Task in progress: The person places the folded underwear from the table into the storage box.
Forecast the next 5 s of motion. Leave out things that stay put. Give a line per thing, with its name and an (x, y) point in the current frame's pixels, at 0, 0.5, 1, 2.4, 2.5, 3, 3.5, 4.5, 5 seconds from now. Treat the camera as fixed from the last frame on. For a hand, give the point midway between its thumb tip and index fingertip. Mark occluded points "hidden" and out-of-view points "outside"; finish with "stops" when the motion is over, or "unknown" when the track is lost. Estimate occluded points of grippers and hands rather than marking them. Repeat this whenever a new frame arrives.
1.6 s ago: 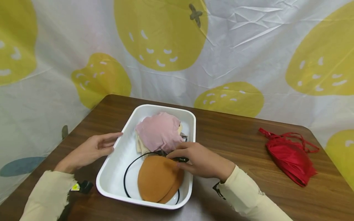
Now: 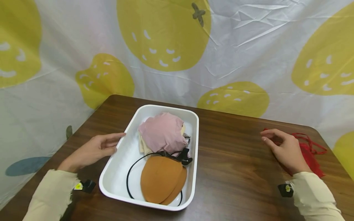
red satin bra with lace trim: (306, 160) (306, 160) (306, 160) (291, 159) (291, 158) (295, 148) (293, 140) (247, 138) (227, 127)
right hand: (258, 135) (276, 138) (288, 142) (290, 143) (290, 144) (293, 131) (290, 120) (257, 111) (231, 110)

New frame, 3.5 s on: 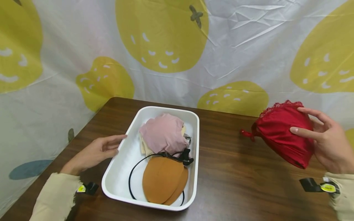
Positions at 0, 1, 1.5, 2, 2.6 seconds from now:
red satin bra with lace trim: (285, 133) hidden (226, 126) (188, 152) (156, 179)
right hand: (290, 118) (256, 110) (230, 109) (187, 136) (162, 167)

